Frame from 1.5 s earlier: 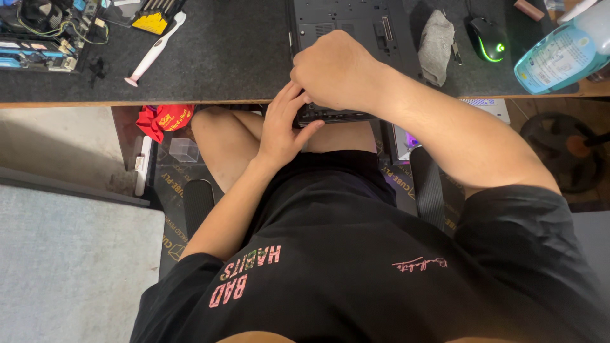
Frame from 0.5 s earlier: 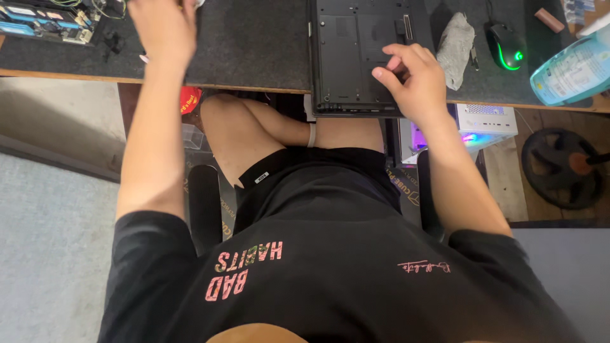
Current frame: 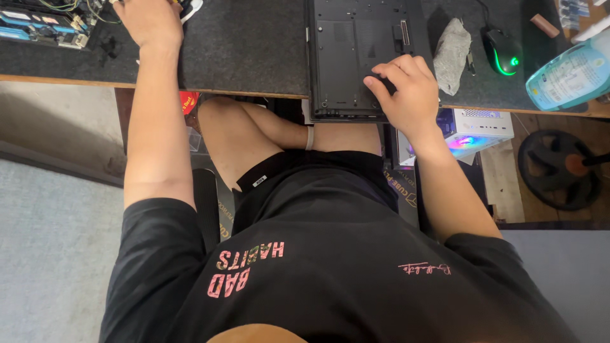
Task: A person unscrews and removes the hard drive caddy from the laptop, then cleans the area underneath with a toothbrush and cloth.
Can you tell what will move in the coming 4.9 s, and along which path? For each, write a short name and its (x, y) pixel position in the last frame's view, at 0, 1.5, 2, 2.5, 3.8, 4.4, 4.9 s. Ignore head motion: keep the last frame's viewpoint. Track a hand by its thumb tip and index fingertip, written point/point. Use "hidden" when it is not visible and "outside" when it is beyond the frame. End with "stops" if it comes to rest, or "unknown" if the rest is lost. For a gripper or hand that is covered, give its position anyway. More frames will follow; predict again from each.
black laptop: (366, 48) (351, 65) (348, 63) (345, 66) stops
blue spray bottle: (572, 74) (572, 74) hidden hidden (405, 154) (409, 150) (411, 143)
left hand: (169, 1)/outside (282, 115)/(307, 88) (282, 105)/(280, 75) (282, 106)/(277, 77) (279, 110)/(273, 78) (278, 111)/(274, 78) (272, 117)/(274, 80)

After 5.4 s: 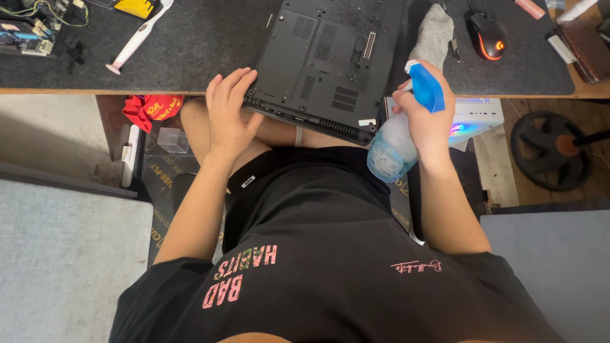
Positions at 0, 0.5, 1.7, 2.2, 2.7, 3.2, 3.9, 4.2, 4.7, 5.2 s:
blue spray bottle: (401, 131) (397, 153) (400, 156) (404, 148) (404, 143) (403, 139) (396, 169) (396, 166) (406, 136) (406, 133)
right hand: (397, 94)/(409, 63) (377, 134)/(379, 95) (383, 139)/(384, 97) (392, 116)/(400, 82) (396, 106)/(409, 72) (397, 101)/(411, 67) (375, 147)/(377, 115) (378, 142)/(380, 106) (406, 97)/(419, 60) (407, 93)/(424, 55)

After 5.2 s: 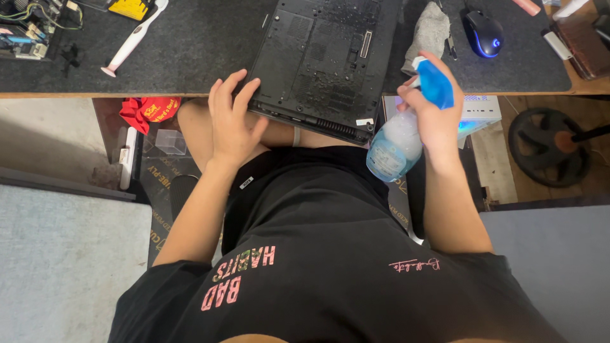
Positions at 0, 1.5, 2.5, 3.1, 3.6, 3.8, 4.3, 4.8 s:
blue spray bottle: (403, 131) (544, 97) (601, 39) (586, 45) stops
white toothbrush: (135, 37) (135, 37) (135, 37) (135, 37) (140, 31) (143, 34) (332, 104) (403, 93)
left hand: (260, 115)/(256, 81) (252, 113)/(254, 82) (253, 114)/(256, 82) (219, 107)/(236, 71) (135, 62)/(114, 47) (134, 62)/(117, 57) (327, 156)/(327, 144) (304, 130)/(305, 119)
right hand: (404, 90)/(420, 52) (586, 19)/(565, 33) (568, 38)/(607, 32) (420, 49)/(431, 35) (420, 47)/(435, 47) (420, 47)/(434, 47) (365, 124)/(365, 99) (409, 110)/(415, 80)

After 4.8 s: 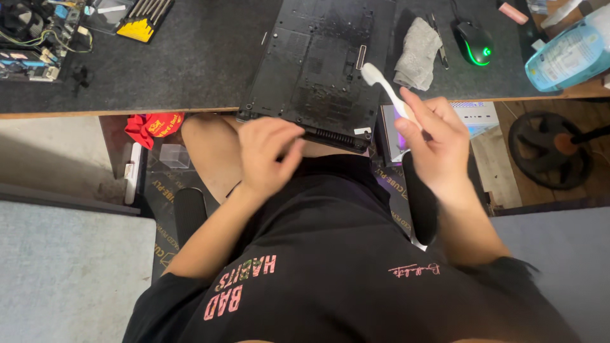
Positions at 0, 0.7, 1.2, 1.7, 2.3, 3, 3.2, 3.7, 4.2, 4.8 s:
white toothbrush: (397, 103) (334, 105) (341, 46) (360, 84) (373, 92) (404, 107) (377, 103) (395, 92) (369, 99) (368, 78)
left hand: (303, 140)/(303, 130) (283, 132)/(275, 117) stops
right hand: (403, 118)/(408, 90) (338, 111)/(333, 102) (348, 51)/(347, 45) (369, 87)/(373, 92) (385, 94)/(377, 94) (412, 115)/(409, 108) (382, 110)/(378, 103) (402, 100)/(399, 87) (376, 107)/(370, 101) (374, 84)/(368, 78)

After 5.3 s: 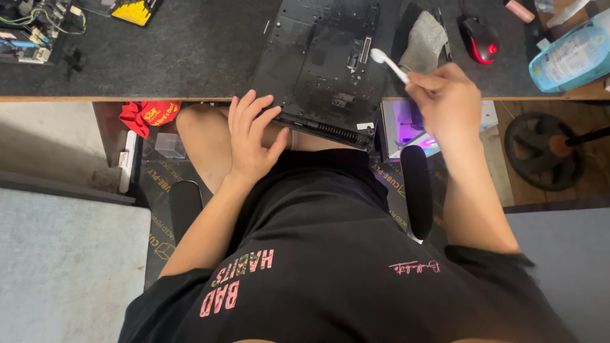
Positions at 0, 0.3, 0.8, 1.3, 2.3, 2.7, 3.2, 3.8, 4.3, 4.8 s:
white toothbrush: (404, 77) (395, 55) (407, 28) (410, 5) (416, 19) (413, 49) (390, 100) (389, 106) (365, 120) (382, 95)
left hand: (284, 126)/(278, 110) (283, 126)/(277, 109) (283, 126)/(276, 110) (282, 123)/(275, 105) (282, 123)/(275, 107) (278, 120)/(265, 97) (262, 116)/(250, 87) stops
right hand: (411, 84)/(410, 75) (402, 65)/(398, 62) (412, 32)/(411, 25) (415, 15)/(414, 6) (420, 25)/(421, 15) (419, 56)/(418, 43) (394, 106)/(392, 99) (399, 116)/(392, 109) (376, 129)/(368, 122) (390, 124)/(388, 85)

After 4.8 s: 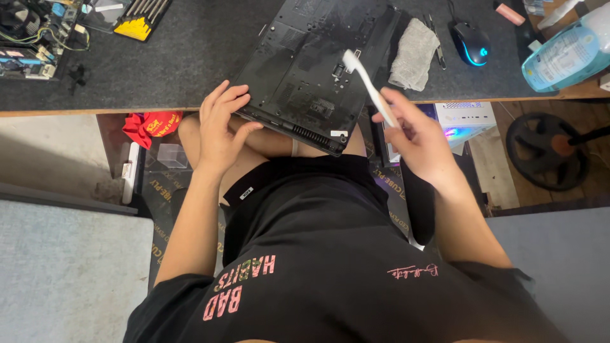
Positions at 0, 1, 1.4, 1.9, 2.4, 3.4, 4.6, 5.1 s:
white toothbrush: (379, 102) (385, 121) (385, 121) (364, 130) (363, 117) (330, 132) (350, 92) (345, 57)
left hand: (264, 125)/(248, 96) (265, 124)/(249, 95) (262, 121)/(248, 97) (263, 125)/(216, 110) (298, 149)/(295, 146) (302, 164)/(284, 150) (259, 162)/(260, 157) (264, 166)/(267, 159)
right hand: (388, 129)/(384, 92) (398, 122)/(381, 109) (390, 128)/(380, 117) (370, 142)/(357, 137) (364, 128)/(354, 120) (335, 145)/(324, 139) (355, 104)/(347, 96) (347, 67)/(339, 57)

